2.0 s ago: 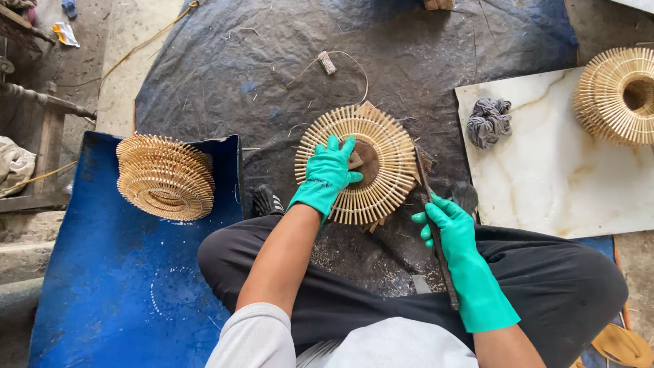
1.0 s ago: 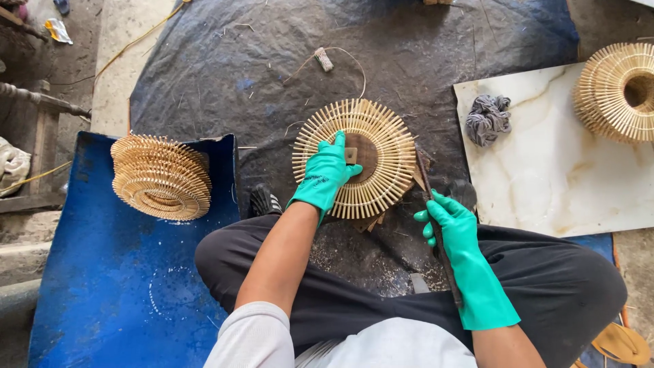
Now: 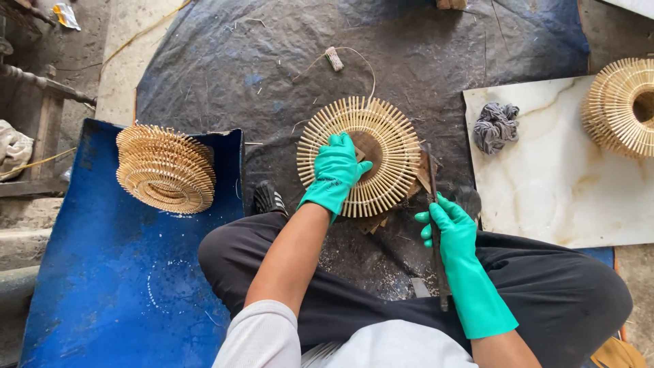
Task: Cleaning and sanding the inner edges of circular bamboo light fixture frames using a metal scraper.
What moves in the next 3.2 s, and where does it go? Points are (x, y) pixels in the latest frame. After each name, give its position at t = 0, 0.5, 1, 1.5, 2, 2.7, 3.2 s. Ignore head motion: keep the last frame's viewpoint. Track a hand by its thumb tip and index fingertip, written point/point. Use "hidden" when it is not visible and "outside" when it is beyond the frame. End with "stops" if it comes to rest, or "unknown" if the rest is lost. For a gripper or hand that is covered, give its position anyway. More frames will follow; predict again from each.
spoked bamboo ring frame: (359, 156) (357, 158) (357, 150) (363, 145) (365, 152) (375, 151) (507, 189)
long dark metal scraper: (436, 227) (438, 228) (431, 218) (438, 216) (444, 115) (487, 110) (480, 93)
left hand: (370, 167)/(340, 132) (360, 178)/(335, 147) (364, 166)/(342, 159) (340, 172)/(310, 160) (325, 182)/(326, 174) (324, 180)/(326, 173) (441, 188)/(441, 181)
right hand: (434, 207)/(432, 198) (432, 206)/(429, 197) (428, 197)/(425, 191) (436, 192)/(433, 189) (417, 134)/(425, 116) (484, 114)/(494, 94) (479, 94)/(477, 82)

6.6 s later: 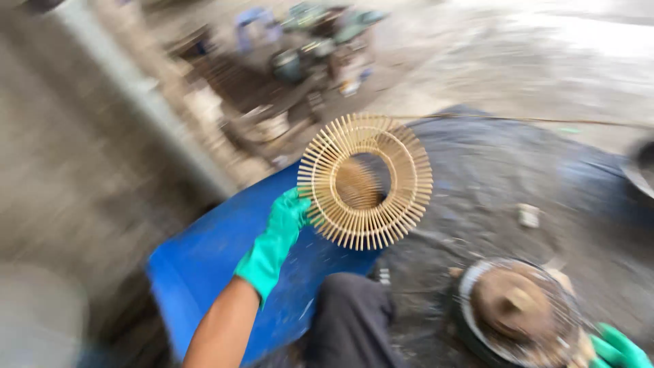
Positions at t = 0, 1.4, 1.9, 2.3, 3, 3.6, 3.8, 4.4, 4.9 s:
spoked bamboo ring frame: (364, 182) (507, 286) (507, 285) (506, 288) (568, 275) (531, 296) (523, 288) (524, 284) (516, 291)
long dark metal scraper: hidden (593, 352) (596, 348) (594, 348) (633, 353) outside (616, 351) (610, 350) outside
round wooden disc with square peg: (513, 303) (513, 303) (513, 303) (513, 303) (513, 303) (513, 303) (513, 303) (512, 289) (500, 288)
left hand: (309, 201)/(314, 189) (452, 260)/(449, 246) (449, 260)/(445, 245) (448, 263)/(445, 248) (506, 270)/(527, 260) (472, 263)/(472, 256) (466, 260)/(466, 255) (524, 323)/(536, 259) (514, 325)/(523, 267)
right hand: (622, 343)/(583, 333) (570, 332)/(572, 333) (576, 330)/(579, 332) (572, 330)/(578, 331) (629, 324)/(609, 325) (605, 341)/(604, 350) (590, 324)/(589, 335) (584, 323)/(589, 331) (628, 352)/(643, 365)

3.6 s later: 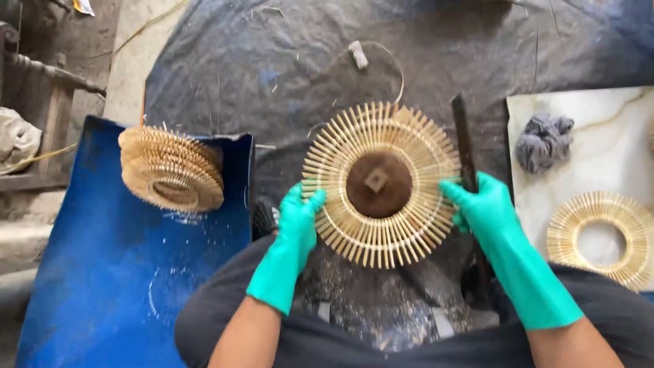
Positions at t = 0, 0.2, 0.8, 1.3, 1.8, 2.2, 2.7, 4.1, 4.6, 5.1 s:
spoked bamboo ring frame: (380, 185) (373, 179) (369, 179) (373, 182) (351, 189) (346, 185) (351, 188) hidden (378, 183) (375, 192)
long dark metal scraper: (472, 194) (456, 182) (452, 184) (481, 193) (473, 206) (475, 214) (471, 199) (482, 188) (476, 214) (476, 204)
round wooden disc with square peg: (378, 184) (378, 184) (371, 181) (366, 180) (347, 186) (341, 183) (345, 187) hidden hidden (368, 193)
left hand: (322, 193)/(320, 184) (320, 189)/(319, 182) (389, 214)/(363, 150) (388, 213)/(365, 155) (357, 214)/(364, 170) (362, 215)/(369, 169) (361, 215)/(375, 198) unknown
right hand: (444, 185)/(449, 187) (429, 176)/(436, 181) (426, 177)/(434, 178) (461, 182)/(477, 177) (458, 195)/(455, 192) (455, 193)/(452, 188) (457, 177)/(449, 176) (471, 167)/(462, 175) (458, 176)/(450, 189) (459, 179)/(456, 179)

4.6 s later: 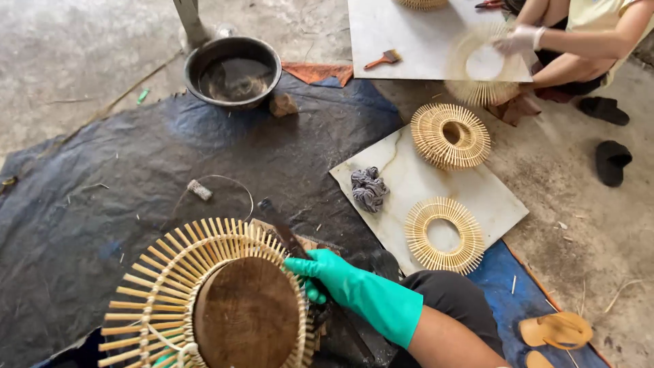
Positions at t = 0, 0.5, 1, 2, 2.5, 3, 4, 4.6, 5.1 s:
spoked bamboo ring frame: (225, 312) (246, 309) (255, 309) (257, 303) (254, 305) (260, 311) (260, 310) (258, 315) (262, 320)
long dark metal scraper: (319, 284) (322, 272) (312, 262) (369, 356) (367, 360) outside (371, 363) stops
round wooden disc with square peg: hidden (247, 309) (254, 306) (255, 301) (252, 302) (256, 309) (258, 307) (257, 311) (261, 317)
right hand: (287, 265)/(292, 275) (296, 262)/(298, 261) (300, 263)/(310, 250) (349, 325)/(341, 310) (350, 334)/(343, 325) stops

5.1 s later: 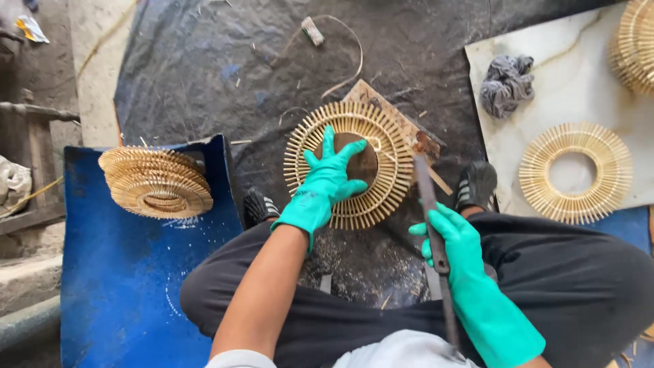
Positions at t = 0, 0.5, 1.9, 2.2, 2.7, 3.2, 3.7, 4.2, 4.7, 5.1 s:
long dark metal scraper: (437, 251) (433, 251) (430, 241) (428, 240) (423, 242) (437, 203) (402, 137) stops
round wooden disc with square peg: (348, 163) (346, 157) (341, 154) (345, 160) (343, 151) (338, 154) (346, 160) (343, 167) (344, 166) (342, 161)
left hand: (363, 182)/(360, 137) (367, 181)/(352, 130) (361, 179)/(346, 126) (360, 188)/(353, 136) (361, 182)/(351, 131) (357, 181)/(340, 127) (326, 142)/(314, 141) (320, 114)/(321, 110) (322, 109)/(322, 102) (324, 127)/(308, 104)
right hand: (429, 212)/(422, 204) (424, 212)/(417, 204) (423, 205)/(414, 197) (421, 199)/(416, 189) (418, 204)/(410, 196) (439, 173)/(437, 163) (415, 106)/(418, 105) (341, 120)/(354, 117) (346, 112)/(350, 113) (379, 106)/(393, 112)

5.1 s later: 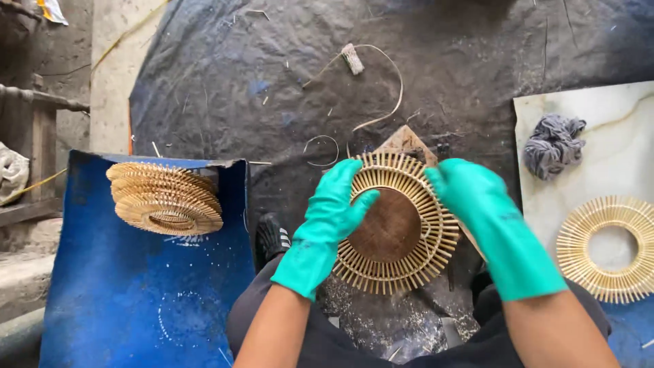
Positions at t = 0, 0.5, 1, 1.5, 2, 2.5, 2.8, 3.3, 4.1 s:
spoked bamboo ring frame: (386, 224) (378, 219) (388, 222) (390, 221) (390, 214) (396, 223) (398, 215) (388, 211) (392, 209)
long dark metal scraper: (451, 256) (451, 256) (451, 256) (451, 256) (451, 256) (451, 256) (451, 256) (451, 256) (502, 263)
round wooden disc with square peg: (384, 225) (382, 224) (387, 226) (392, 227) (388, 216) (392, 225) (396, 219) (385, 209) (391, 207)
short flat bamboo stick: (472, 241) (472, 241) (472, 241) (472, 241) (472, 241) (472, 241) hidden hidden (503, 243)
left hand: (372, 190)/(355, 162) (388, 198)/(363, 162) (334, 176)/(339, 168) (376, 219)/(347, 174) (324, 188)/(320, 172) (375, 232)/(342, 177) (379, 225)/(345, 172) (392, 235)/(362, 180) (386, 229)/(379, 183)
right hand: (431, 170)/(442, 176) (390, 168)/(407, 171) (458, 127)/(473, 142) (390, 169)/(414, 173) (469, 105)/(478, 128) (426, 167)/(446, 174) (422, 155)/(444, 158) (449, 225)/(489, 190) (503, 194)/(489, 205)

